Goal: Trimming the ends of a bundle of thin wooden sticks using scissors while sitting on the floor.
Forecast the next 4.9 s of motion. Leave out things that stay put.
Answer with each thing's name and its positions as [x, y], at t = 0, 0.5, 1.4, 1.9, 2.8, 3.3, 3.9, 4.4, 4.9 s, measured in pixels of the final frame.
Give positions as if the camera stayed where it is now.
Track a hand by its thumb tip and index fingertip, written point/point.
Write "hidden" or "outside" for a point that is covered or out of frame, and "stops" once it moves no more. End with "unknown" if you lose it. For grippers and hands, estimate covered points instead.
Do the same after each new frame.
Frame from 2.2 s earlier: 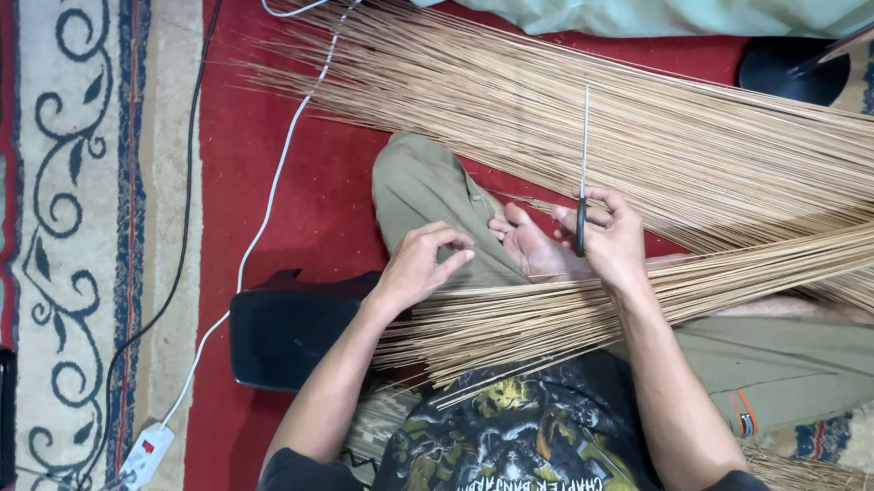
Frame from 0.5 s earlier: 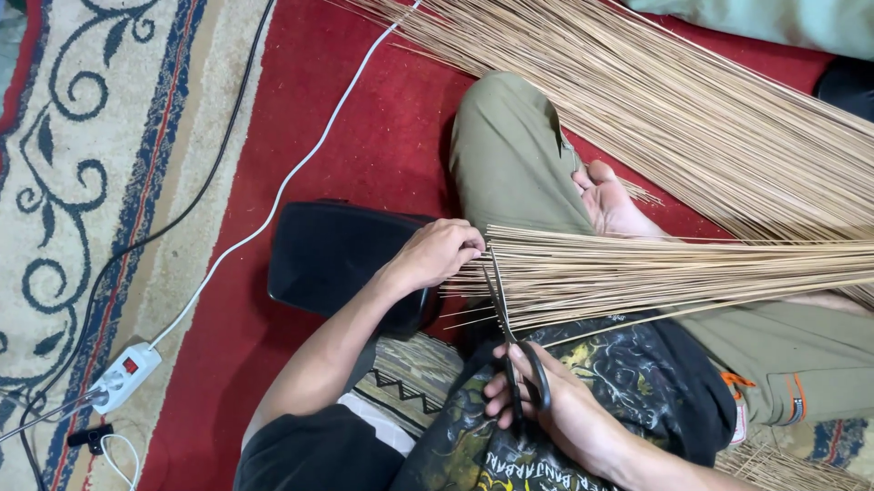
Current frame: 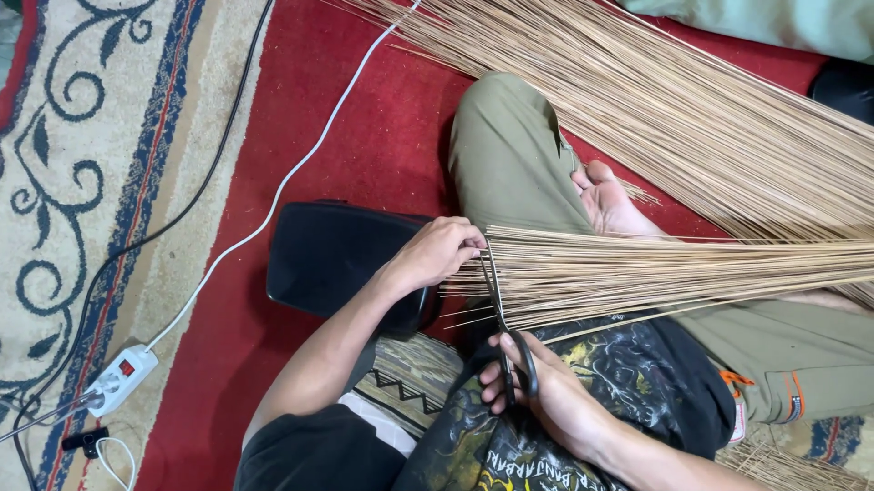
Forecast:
black-handled scissors: [504, 327] [502, 313] [498, 302] stops
left hand: [473, 246]/[478, 245] [472, 250]/[482, 229] [474, 252]/[485, 223] [473, 254]/[486, 226] [476, 257]/[486, 228] [474, 254]/[485, 230] [480, 249]/[480, 251] stops
right hand: [506, 336]/[486, 346] [501, 325]/[489, 337] [496, 314]/[486, 324] [496, 312]/[487, 321] [494, 310]/[485, 320] [494, 309]/[487, 320] [496, 306]/[488, 314] [491, 290]/[484, 305] [487, 300]/[485, 308]

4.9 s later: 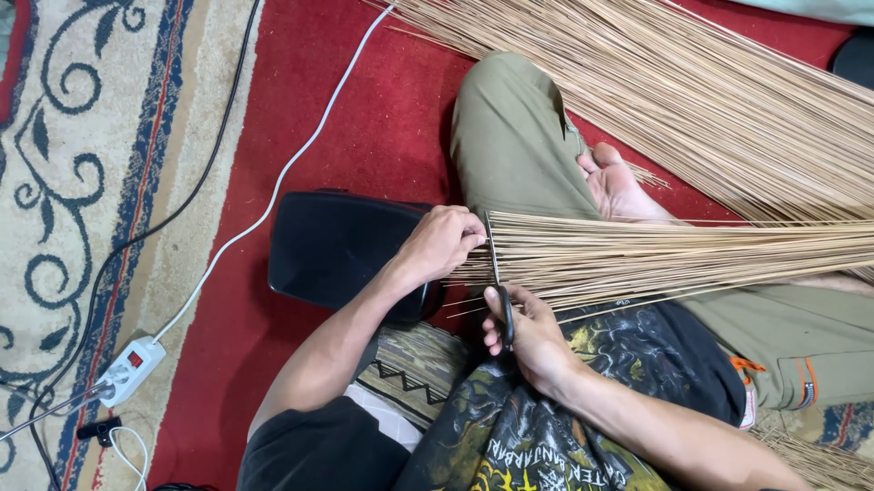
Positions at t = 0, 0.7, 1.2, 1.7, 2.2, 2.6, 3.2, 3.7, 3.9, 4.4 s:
black-handled scissors: [497, 284] [488, 300] [539, 249] [601, 208] [644, 197] [635, 185] [630, 187] [631, 193] stops
left hand: [479, 240]/[481, 239] [459, 227]/[459, 229] [486, 230]/[495, 229] [576, 221]/[589, 222] [600, 203]/[607, 207] [601, 190]/[594, 195] [579, 192]/[574, 210] stops
right hand: [488, 289]/[487, 296] [487, 309]/[476, 302] [522, 268]/[527, 246] [573, 231]/[595, 203] [619, 214]/[637, 195] [623, 212]/[640, 189] [614, 211]/[630, 192] [611, 210]/[629, 200] stops

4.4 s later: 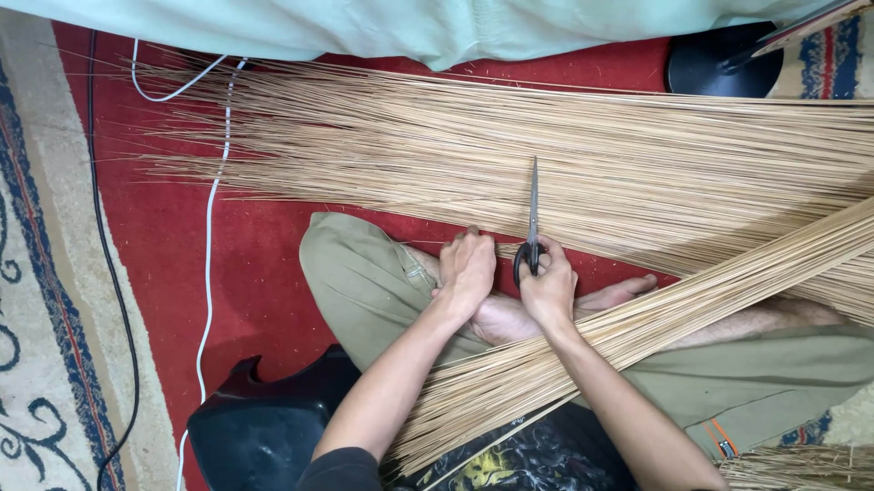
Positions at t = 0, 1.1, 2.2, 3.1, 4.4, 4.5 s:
black-handled scissors: [533, 236] [517, 222] [540, 219] [445, 315] [392, 399] [397, 397]
left hand: [482, 253]/[488, 257] [489, 243]/[501, 237] [499, 258]/[496, 245] [339, 394]/[339, 390] [345, 390]/[344, 377] [343, 383]/[342, 370]
right hand: [520, 266]/[536, 239] [515, 251]/[522, 221] [519, 252]/[545, 216] [420, 353]/[438, 307] [403, 403]/[404, 405] [413, 400]/[409, 399]

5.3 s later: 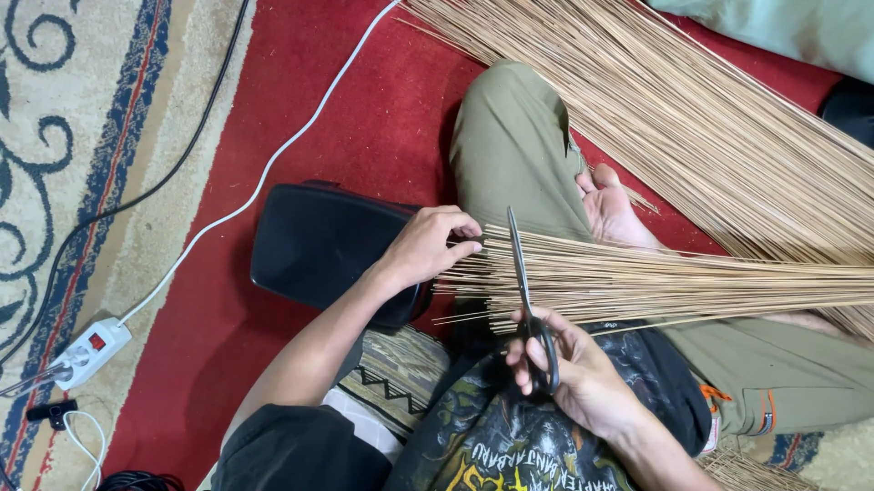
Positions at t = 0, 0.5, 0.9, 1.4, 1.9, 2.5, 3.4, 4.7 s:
black-handled scissors: [529, 314] [511, 335] [501, 330] [498, 316] [494, 307] [495, 303] [498, 295] [497, 306]
left hand: [475, 246]/[477, 234] [471, 244]/[472, 244] [470, 241]/[473, 241] [472, 244]/[475, 243] [476, 246]/[479, 243] [474, 248]/[478, 248] [477, 253]/[482, 253] [474, 246]/[481, 243]
right hand: [526, 345]/[512, 315] [520, 346]/[496, 351] [504, 341]/[489, 343] [498, 326]/[486, 337] [494, 315]/[481, 323] [495, 312]/[483, 319] [498, 304]/[484, 308] [496, 317]/[485, 315]

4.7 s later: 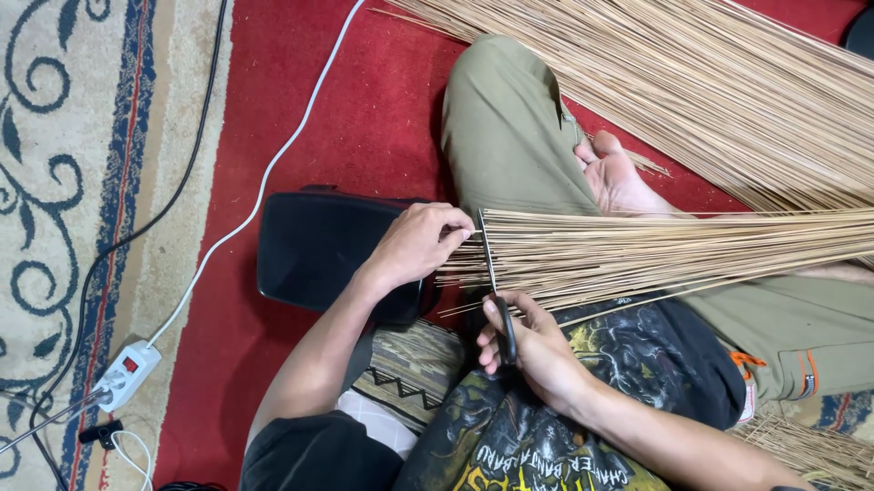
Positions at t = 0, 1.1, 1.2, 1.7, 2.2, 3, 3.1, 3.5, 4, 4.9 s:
black-handled scissors: [494, 292] [601, 198] [606, 196] [655, 193] [645, 168] [618, 173] [619, 173] [619, 171] [607, 167] [662, 162]
left hand: [462, 233]/[470, 228] [545, 231]/[556, 227] [560, 228]/[570, 224] [614, 211]/[619, 209] [602, 190]/[599, 190] [593, 181]/[589, 184] [581, 188]/[584, 183] [573, 187]/[580, 178] [575, 178]/[580, 182] [594, 197]/[603, 186]
right hand: [492, 304]/[484, 302] [573, 235]/[602, 196] [580, 235]/[608, 197] [634, 220]/[655, 194] [640, 201]/[651, 169] [613, 200]/[622, 173] [614, 199]/[623, 174] [617, 196]/[626, 169] [607, 198]/[616, 171] [652, 197]/[666, 165]

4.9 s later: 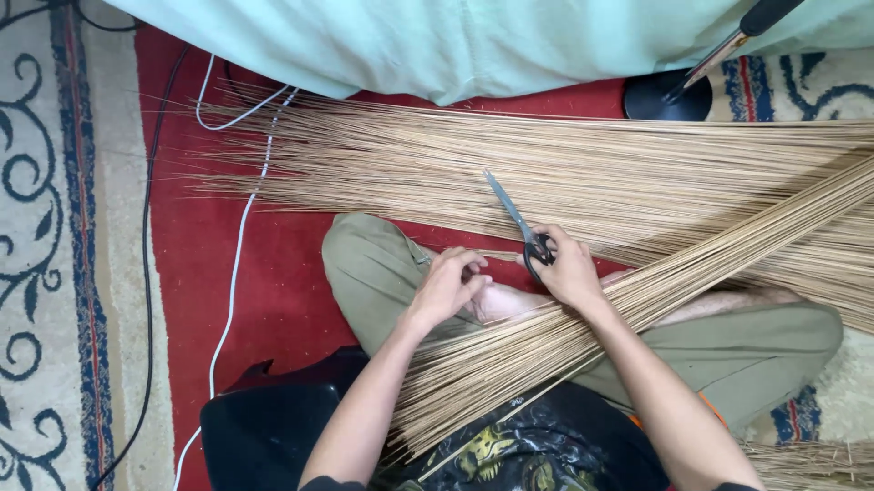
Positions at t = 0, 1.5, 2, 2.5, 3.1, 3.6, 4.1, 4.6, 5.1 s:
black-handled scissors: [526, 232] [429, 414] [419, 452] [413, 444] [401, 432] [398, 415] [399, 409] stops
left hand: [480, 282]/[484, 270] [362, 386]/[363, 369] [365, 371]/[370, 365] [364, 367]/[369, 361] [363, 364]/[366, 362] [364, 364]/[368, 362] [365, 362]/[370, 359] [368, 361]/[371, 359] [375, 360]/[380, 356]
right hand: [531, 263]/[531, 232] [436, 466]/[426, 409] [423, 472]/[413, 466] [414, 461]/[414, 461] [396, 452]/[404, 447] [391, 435]/[402, 429] [395, 429]/[404, 427] stops

